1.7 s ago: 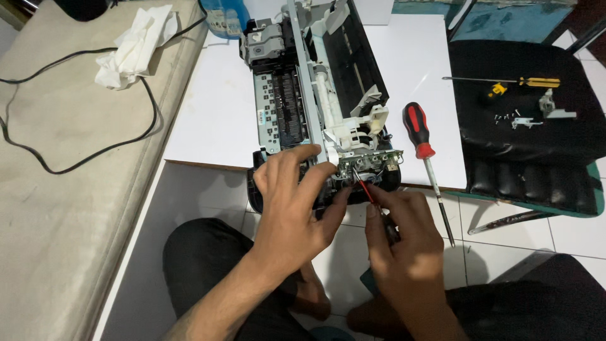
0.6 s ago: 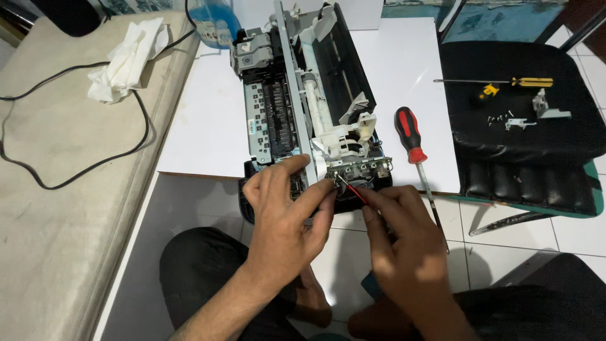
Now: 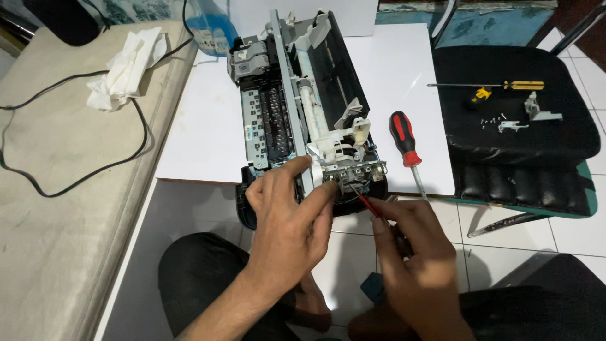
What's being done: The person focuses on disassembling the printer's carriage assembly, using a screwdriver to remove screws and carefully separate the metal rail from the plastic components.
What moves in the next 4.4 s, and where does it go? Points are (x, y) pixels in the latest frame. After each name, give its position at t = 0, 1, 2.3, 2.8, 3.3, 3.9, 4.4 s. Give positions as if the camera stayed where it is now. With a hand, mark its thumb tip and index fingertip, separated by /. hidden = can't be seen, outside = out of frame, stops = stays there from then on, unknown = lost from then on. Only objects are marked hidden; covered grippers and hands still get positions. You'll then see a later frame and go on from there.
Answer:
small red precision screwdriver: (380, 217) (386, 220) (387, 224) (387, 223) (385, 221) (379, 213) (393, 214)
left hand: (327, 197)/(335, 186) (340, 195)/(329, 191) (337, 193)/(332, 189) (339, 197)/(334, 192) (333, 205)/(332, 199) (330, 199)/(325, 192) (337, 193)/(322, 193)

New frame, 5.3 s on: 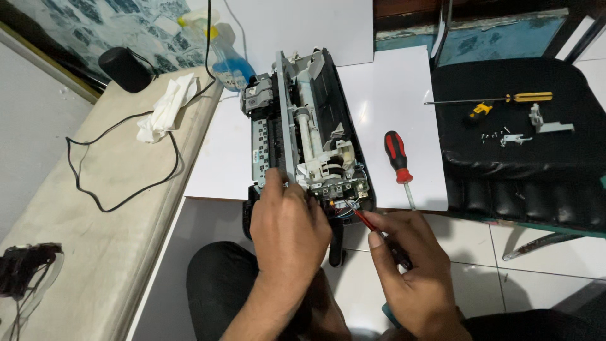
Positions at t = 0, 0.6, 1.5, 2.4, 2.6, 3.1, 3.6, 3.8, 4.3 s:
small red precision screwdriver: (378, 234) (376, 230) (329, 211) (497, 133) (496, 134) (578, 133) (590, 143) (594, 139) (579, 141)
left hand: (310, 202)/(302, 206) (310, 207)/(305, 212) (300, 206)/(303, 210) (302, 213)/(305, 215) (302, 213)/(306, 213) (300, 218)/(307, 211) (294, 223)/(291, 198) (298, 221)/(293, 187) (305, 205)/(302, 184)
right hand: (375, 236)/(366, 214) (372, 232)/(363, 214) (320, 206)/(319, 205) (491, 142)/(502, 147) (492, 143)/(501, 142) (561, 144)/(577, 140) (592, 154)/outside (592, 147)/outside (574, 141)/(599, 136)

